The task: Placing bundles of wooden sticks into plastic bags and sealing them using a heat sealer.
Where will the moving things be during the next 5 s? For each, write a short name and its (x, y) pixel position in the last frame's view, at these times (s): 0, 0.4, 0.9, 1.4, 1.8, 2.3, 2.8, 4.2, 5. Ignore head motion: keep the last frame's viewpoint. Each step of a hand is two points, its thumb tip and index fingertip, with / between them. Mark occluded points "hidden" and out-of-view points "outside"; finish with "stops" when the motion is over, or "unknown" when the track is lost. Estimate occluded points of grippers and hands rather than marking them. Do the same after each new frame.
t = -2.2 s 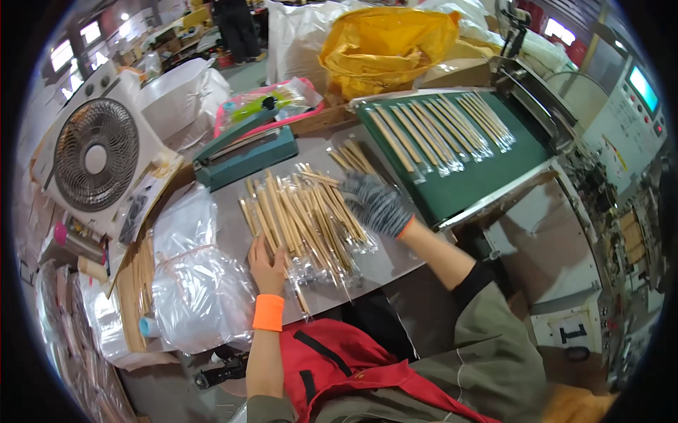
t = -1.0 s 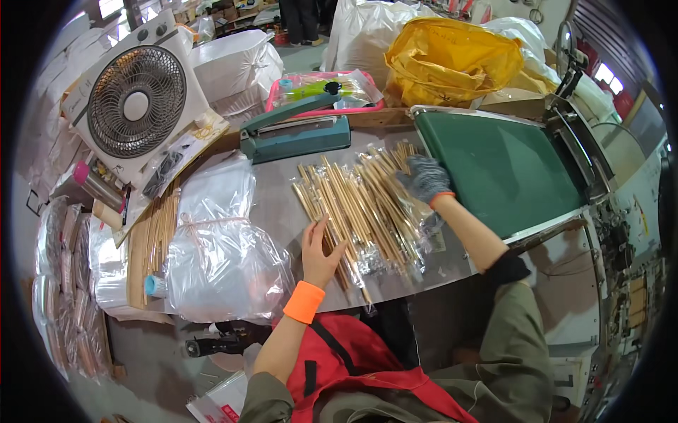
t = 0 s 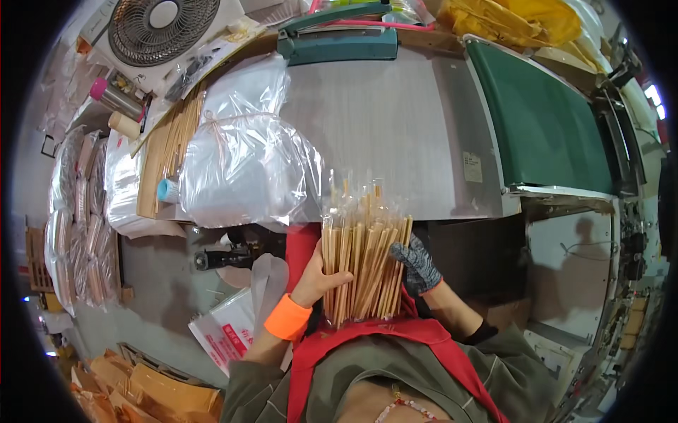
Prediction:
bundle of wrapped wooden sticks: (362, 264) (368, 266) (368, 272) (367, 277) (351, 276) (391, 264) (356, 260) (356, 160) (340, 107)
clear plastic bag: hidden hidden (296, 192) (335, 188) (320, 203) (407, 215) (356, 241) (349, 151) (340, 100)
left hand: (347, 274)/(333, 234) (375, 268)/(359, 229) (332, 226)/(327, 219) (341, 214)/(341, 212) (304, 230)/(304, 231) (350, 274)/(343, 257) (331, 306)/(332, 303) (357, 128)/(341, 104) (328, 64)/(324, 66)
right hand: (393, 243)/(387, 224) (370, 238)/(362, 189) (366, 229)/(357, 219) (364, 242)/(351, 233) (318, 238)/(321, 216) (420, 278)/(424, 258) (395, 295)/(389, 287) (367, 96)/(360, 89) (376, 27)/(377, 18)

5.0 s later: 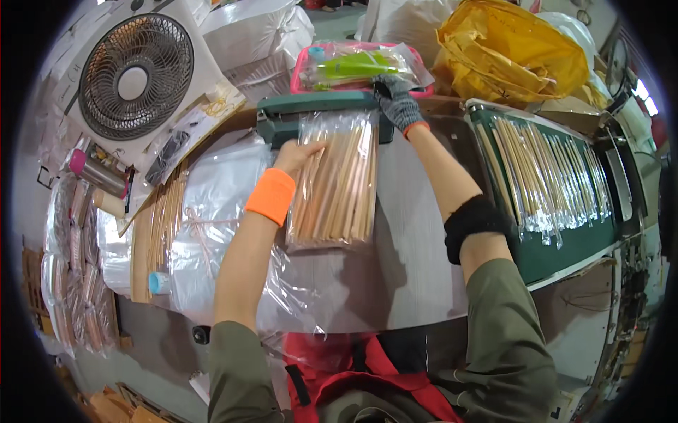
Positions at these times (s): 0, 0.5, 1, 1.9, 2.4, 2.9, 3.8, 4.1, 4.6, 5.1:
bundle of wrapped wooden sticks: (335, 185) (336, 172) (312, 234) (251, 342) (272, 391) (270, 398) hidden hidden hidden hidden
clear plastic bag: (335, 178) (336, 167) (306, 219) (250, 344) (271, 390) (269, 396) hidden hidden hidden hidden
bundle of wrapped wooden sticks: hidden hidden (451, 198) (451, 198) (451, 198) (451, 198) (451, 198) (451, 198) (451, 198) (439, 180)
empty clear plastic bag: (291, 301) (291, 301) (291, 301) (291, 301) (291, 301) (299, 364) (344, 251) (357, 234) (300, 209) (315, 217)
teal heat sealer: (323, 112) (322, 107) (326, 111) (336, 119) stops
large translucent plastic sack: hidden (271, 384) (273, 396) (268, 393) (270, 405) (282, 405) (268, 381) stops
left hand: (320, 142)/(316, 141) outside/(285, 416) (269, 390)/(253, 373) outside/(275, 413) outside outside/(286, 419) (330, 220)/(336, 214) (325, 170)/(328, 164) (317, 241)/(326, 241) (441, 194)/(427, 174)
right hand: (372, 92)/(374, 80) (369, 99)/(382, 78) (319, 226)/(318, 195) (266, 337)/(252, 324) (282, 380)/(261, 383) (315, 376)/(301, 371) (464, 235)/(478, 218) (480, 265)/(494, 250) (480, 249)/(491, 233) (440, 213)/(457, 193)

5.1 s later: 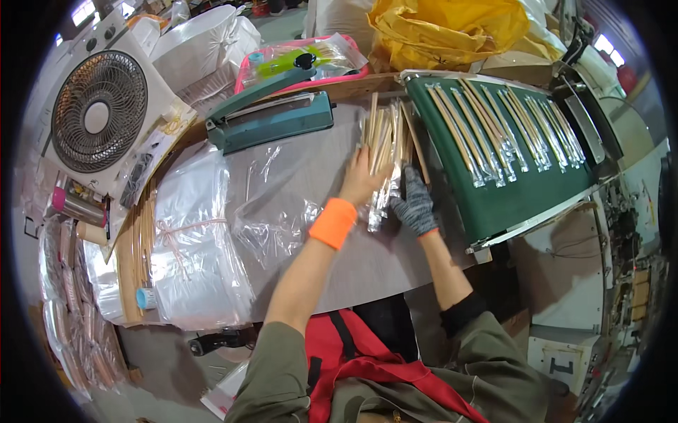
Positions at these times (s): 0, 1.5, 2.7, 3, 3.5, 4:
bundle of wrapped wooden sticks: (385, 153) (347, 205) (335, 205) (317, 218) (306, 218) (306, 218)
empty clear plastic bag: (270, 211) (217, 259) (203, 269) (203, 269) hidden hidden
left hand: (388, 166)/(373, 150) (182, 231)/(165, 228) (308, 233)/(290, 208) (301, 223)/(277, 206) (279, 226)/(265, 209) (280, 226)/(267, 208)
right hand: (393, 185)/(406, 163) (243, 267)/(248, 235) (381, 179)/(392, 155) (345, 214)/(350, 197) (326, 229)/(334, 206) (329, 229)/(336, 207)

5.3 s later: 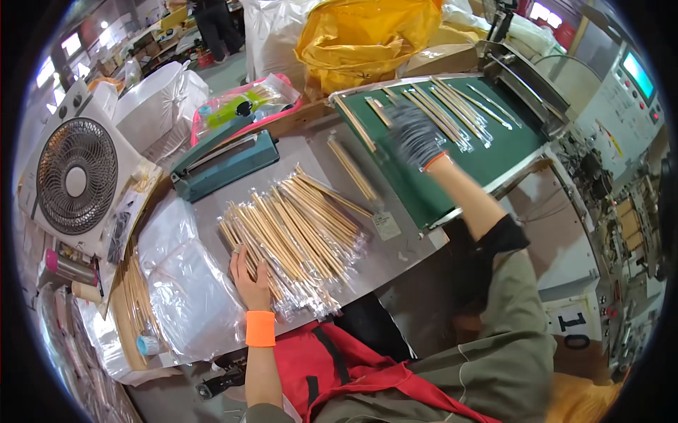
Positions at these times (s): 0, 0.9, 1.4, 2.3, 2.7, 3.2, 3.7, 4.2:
bundle of wrapped wooden sticks: (291, 238) (294, 235) (310, 230) (328, 353) (332, 345) (331, 350) (327, 352) (332, 346)
clear plastic bag: hidden hidden hidden hidden hidden (208, 307) (250, 313) (294, 307)
left hand: (260, 263)/(243, 247) (268, 252)/(251, 238) (269, 244)/(243, 234) (321, 356)/(282, 327) (332, 330)/(291, 322) (223, 317)/(220, 316) (269, 337)/(266, 333) (296, 364)/(292, 361)
right hand: (393, 126)/(383, 104) (445, 103)/(455, 103) (326, 140)/(338, 138) (327, 319)/(321, 292) (301, 327)/(281, 307) (306, 319)/(293, 312) (282, 328)/(273, 313) (366, 340)/(356, 319)

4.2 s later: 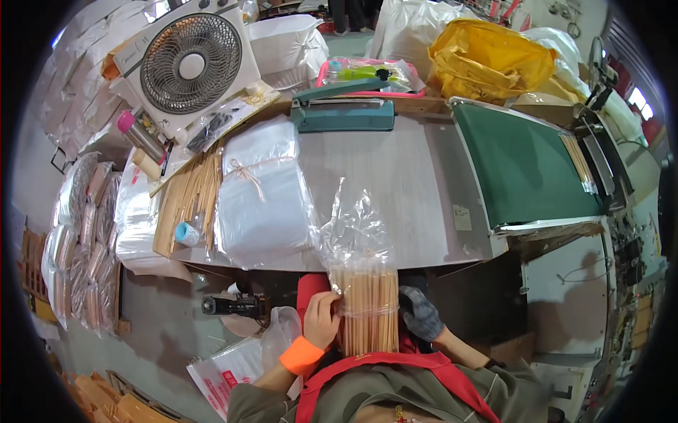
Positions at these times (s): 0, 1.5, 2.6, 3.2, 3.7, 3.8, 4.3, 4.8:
bundle of wrapped wooden sticks: (369, 307) (376, 223) (354, 165) (344, 181) (253, 354) (266, 378) (247, 361) (280, 358)
clear plastic bag: (358, 254) (374, 212) (355, 160) (344, 175) (250, 344) (265, 379) (238, 351) (278, 354)
large translucent plastic sack: (281, 333) (281, 333) (281, 333) (285, 356) (283, 396) (275, 404) (267, 386) (270, 377)
left hand: (334, 306)/(333, 300) (345, 171)/(336, 165) (335, 150)/(320, 139) (303, 396)/(289, 392) (250, 402)/(247, 398) (244, 409)/(238, 405) (274, 411)/(270, 410) outside
right hand: (401, 313)/(404, 290) (387, 186)/(381, 162) (383, 97)/(382, 89) (351, 167)/(352, 160) (271, 343)/(251, 334) (267, 357)/(245, 351) (244, 348)/(222, 336) (295, 389)/(286, 389)

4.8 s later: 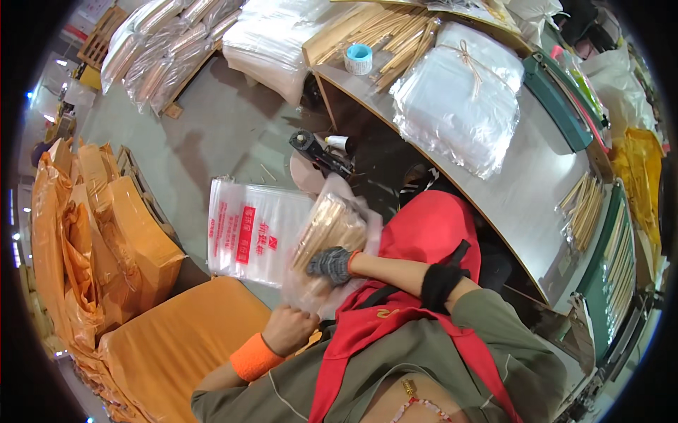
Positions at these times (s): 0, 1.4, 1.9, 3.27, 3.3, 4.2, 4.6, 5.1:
bundle of wrapped wooden sticks: (583, 209) (576, 191) (527, 168) (528, 170) (530, 172) (556, 165) (544, 173) (542, 175)
large translucent plastic sack: (328, 259) (377, 219) (377, 219) (377, 219) (377, 219) hidden hidden hidden
left hand: (310, 325)/(307, 322) (570, 216)/(569, 179) (515, 166)/(513, 139) (518, 177)/(518, 140) (519, 181)/(520, 144) (546, 163)/(546, 133) (521, 154)/(526, 143) (517, 143)/(514, 142)
right hand: (324, 278)/(313, 271) (546, 231)/(564, 223) (540, 207)/(547, 193) (527, 202)/(533, 190) (528, 204)/(535, 192) (556, 198)/(573, 201) (537, 200)/(554, 193) (536, 203)/(552, 194)

